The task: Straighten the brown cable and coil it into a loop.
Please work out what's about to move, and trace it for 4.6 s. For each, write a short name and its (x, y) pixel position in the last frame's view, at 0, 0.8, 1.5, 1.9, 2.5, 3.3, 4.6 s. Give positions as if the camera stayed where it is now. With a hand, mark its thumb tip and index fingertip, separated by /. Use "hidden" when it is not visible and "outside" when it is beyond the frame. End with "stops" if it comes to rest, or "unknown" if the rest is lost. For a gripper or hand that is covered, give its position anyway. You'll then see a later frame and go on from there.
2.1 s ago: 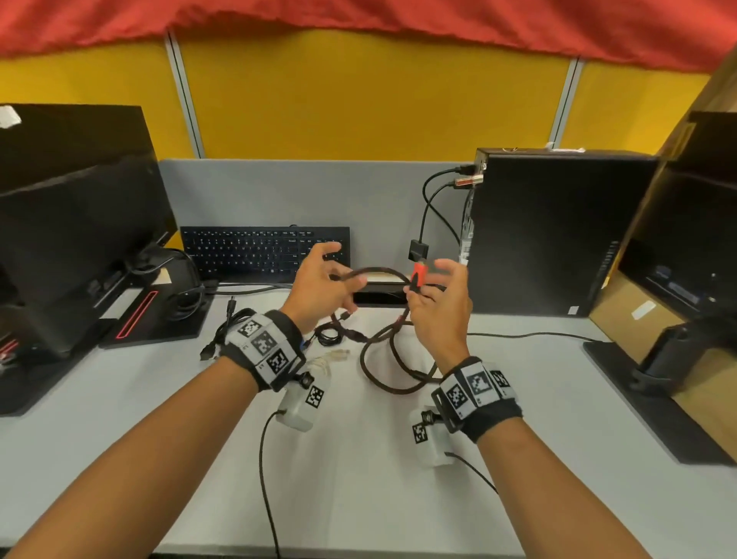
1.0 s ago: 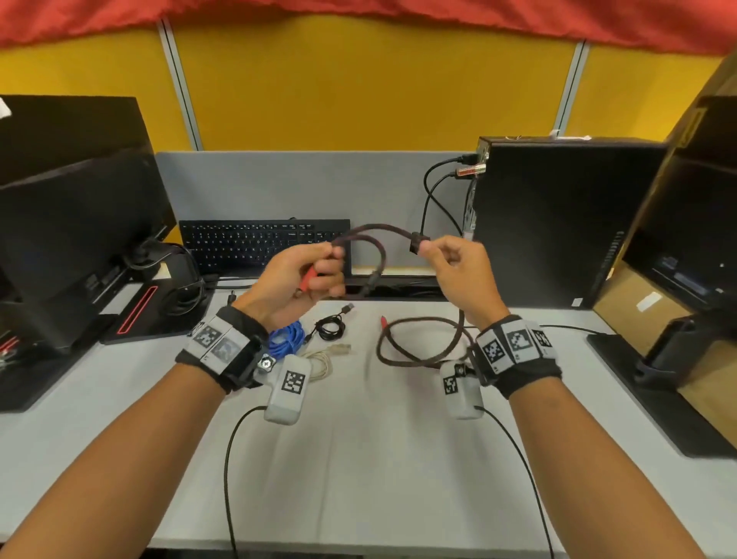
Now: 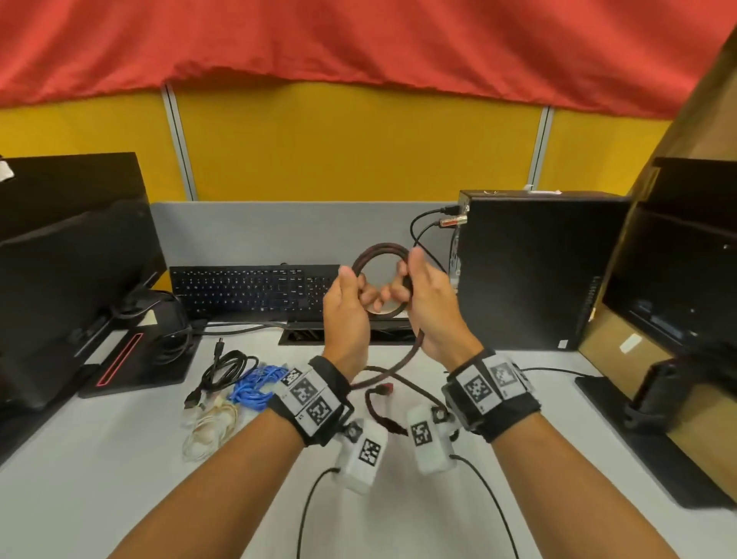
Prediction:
brown braided cable with red plugs: (385, 313) (393, 333) (390, 383) (368, 289) (388, 300) (368, 312) (385, 310)
left hand: (349, 267)/(370, 291) (369, 307)/(375, 312) (392, 348)/(387, 330) (329, 256)/(336, 277) (360, 293)/(380, 311) (337, 264)/(327, 286) (359, 299)/(339, 288)
right hand: (416, 248)/(399, 277) (401, 267)/(399, 306) (364, 315)/(374, 353) (400, 299)/(394, 321) (375, 302)/(381, 321) (412, 278)/(399, 292) (403, 288)/(411, 304)

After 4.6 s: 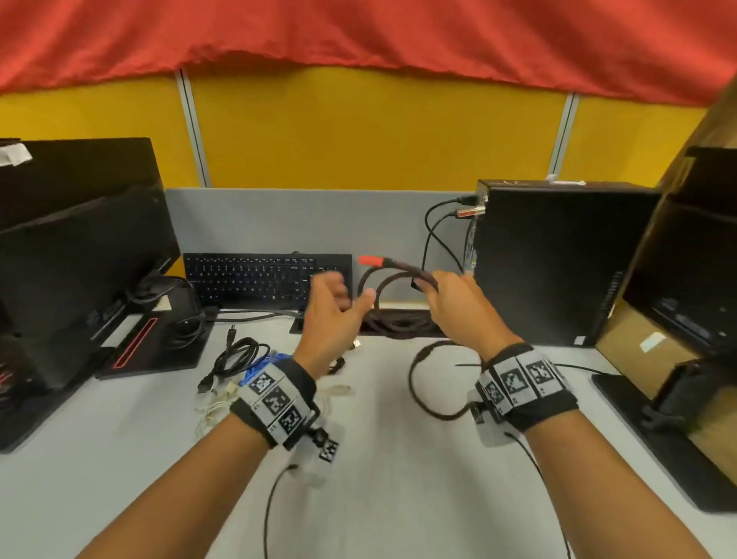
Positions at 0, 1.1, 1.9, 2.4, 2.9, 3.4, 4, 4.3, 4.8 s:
brown braided cable with red plugs: (400, 302) (384, 311) (358, 275) (346, 277) (357, 260) (332, 262) (387, 291) (388, 285) (382, 294)
left hand: (374, 290)/(354, 278) (361, 287)/(356, 318) (264, 250)/(282, 267) (254, 220)/(273, 232) (262, 201)/(275, 211) (289, 206)/(302, 221) (348, 252)/(351, 274) (380, 285)/(383, 307) (347, 277)/(358, 294)
right hand: (418, 280)/(426, 297) (422, 254)/(447, 269) (419, 331)/(396, 310) (415, 391)/(411, 397) (388, 393)/(407, 387) (370, 330)/(377, 346) (412, 261)/(398, 259) (396, 231)/(398, 229) (415, 265)/(400, 279)

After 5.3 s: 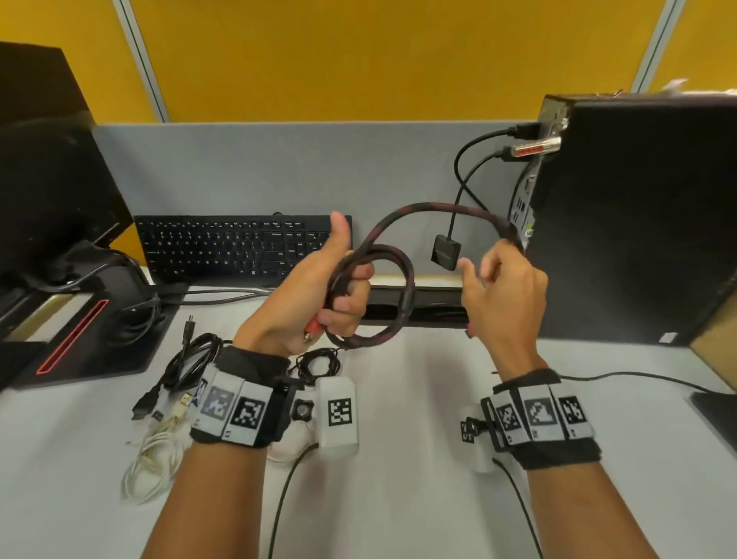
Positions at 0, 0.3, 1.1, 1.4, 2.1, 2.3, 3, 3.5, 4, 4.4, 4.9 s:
brown braided cable with red plugs: (397, 263) (387, 281) (393, 276) (402, 296) (399, 269) (393, 267) (389, 300) (408, 306) (386, 299) (396, 288) (388, 302)
left hand: (340, 211)/(356, 278) (334, 214)/(341, 264) (323, 221)/(338, 282) (371, 270)/(360, 311) (343, 229)/(373, 299) (342, 228)/(369, 289) (369, 250)/(371, 300) (393, 255)/(396, 315) (364, 243)/(372, 290) (353, 236)/(385, 289) (346, 231)/(385, 290)
right hand: (463, 258)/(484, 280) (474, 259)/(488, 277) (490, 245)/(477, 258) (547, 263)/(527, 261) (430, 271)/(416, 296) (419, 269)/(408, 306) (372, 300)/(372, 282) (430, 229)/(426, 240) (391, 273)/(377, 280) (418, 264)/(405, 255) (401, 283)/(405, 288)

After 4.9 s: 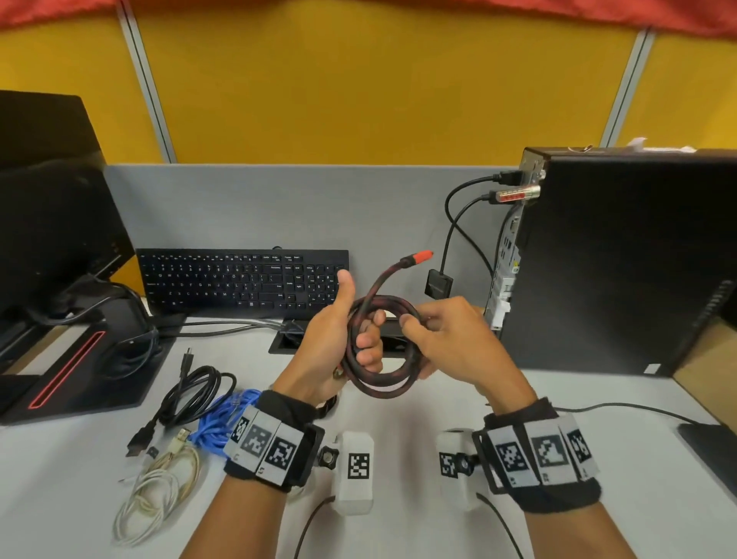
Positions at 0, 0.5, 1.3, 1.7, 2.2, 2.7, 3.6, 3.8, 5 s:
brown braided cable with red plugs: (385, 337) (385, 377) (407, 370) (417, 390) (402, 381) (365, 350) (350, 354) (337, 350) (373, 399)
left hand: (346, 270)/(382, 326) (373, 292)/(385, 355) (445, 423)/(424, 383) (406, 409)/(393, 405) (396, 385)/(412, 372) (369, 358)/(378, 336) (322, 345)/(328, 311) (306, 348)/(323, 310) (351, 379)/(355, 376)
right hand: (397, 318)/(401, 322) (391, 319)/(383, 313) (428, 269)/(425, 293) (421, 278)/(404, 282) (416, 281)/(402, 313) (382, 355)/(395, 343) (380, 364)/(396, 396) (377, 370)/(396, 407) (410, 386)/(411, 399)

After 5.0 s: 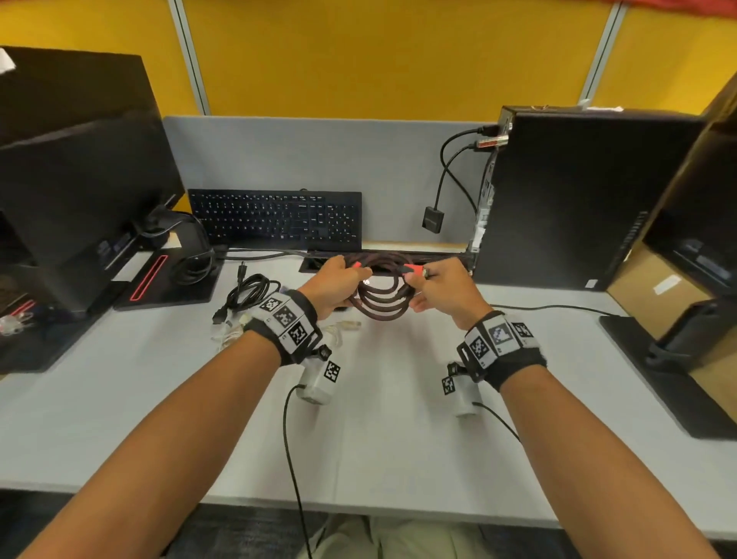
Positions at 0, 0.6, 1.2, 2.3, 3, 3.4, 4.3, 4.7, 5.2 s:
brown braided cable with red plugs: (383, 286) (397, 278) (401, 270) (385, 277) (392, 254) (374, 257) (373, 239) (369, 261) (376, 271)
left hand: (368, 271)/(371, 272) (364, 274)/(387, 270) (372, 272)/(389, 258) (382, 243)/(382, 253) (385, 240)/(389, 245) (367, 240)/(372, 246) (350, 231)/(355, 236) (354, 241)/(361, 246) (366, 245)/(369, 250)
right hand: (409, 276)/(409, 286) (421, 255)/(417, 266) (426, 244)/(415, 242) (398, 245)/(410, 252) (404, 224)/(408, 230) (388, 250)/(376, 221) (386, 268)/(382, 273) (402, 250)/(394, 257) (397, 253)/(393, 254)

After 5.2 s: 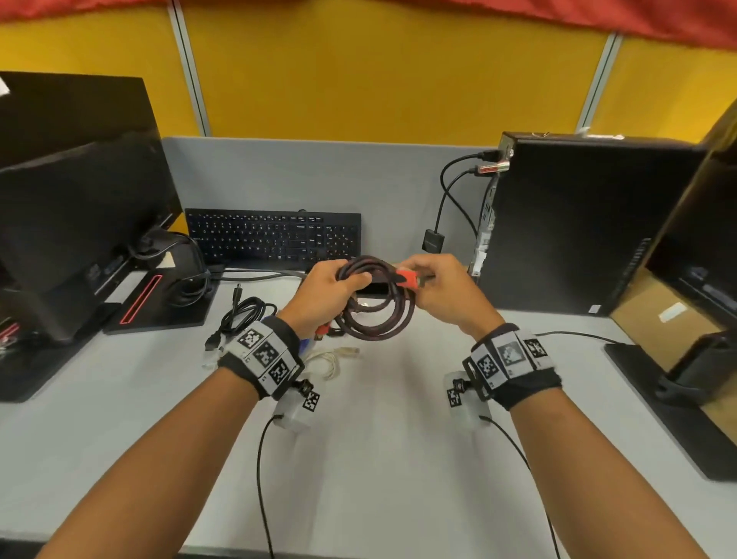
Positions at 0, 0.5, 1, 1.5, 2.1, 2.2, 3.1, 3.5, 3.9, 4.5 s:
brown braided cable with red plugs: (375, 299) (370, 309) (374, 312) (376, 266) (380, 253) (384, 253) (373, 276) (375, 266) (364, 270) (355, 278)
left hand: (365, 272)/(369, 277) (367, 283)/(366, 290) (372, 280)/(376, 285) (357, 248)/(361, 258) (368, 238)/(370, 253) (370, 237)/(371, 253) (366, 260)/(367, 267) (368, 252)/(373, 253) (355, 258)/(363, 253) (349, 265)/(351, 261)
right hand: (397, 281)/(393, 282) (399, 280)/(394, 291) (403, 277)/(397, 286) (378, 302)/(383, 298) (367, 291)/(363, 283) (370, 290)/(364, 283) (398, 287)/(389, 288) (377, 305)/(371, 296) (393, 286)/(385, 285) (375, 292)/(371, 282)

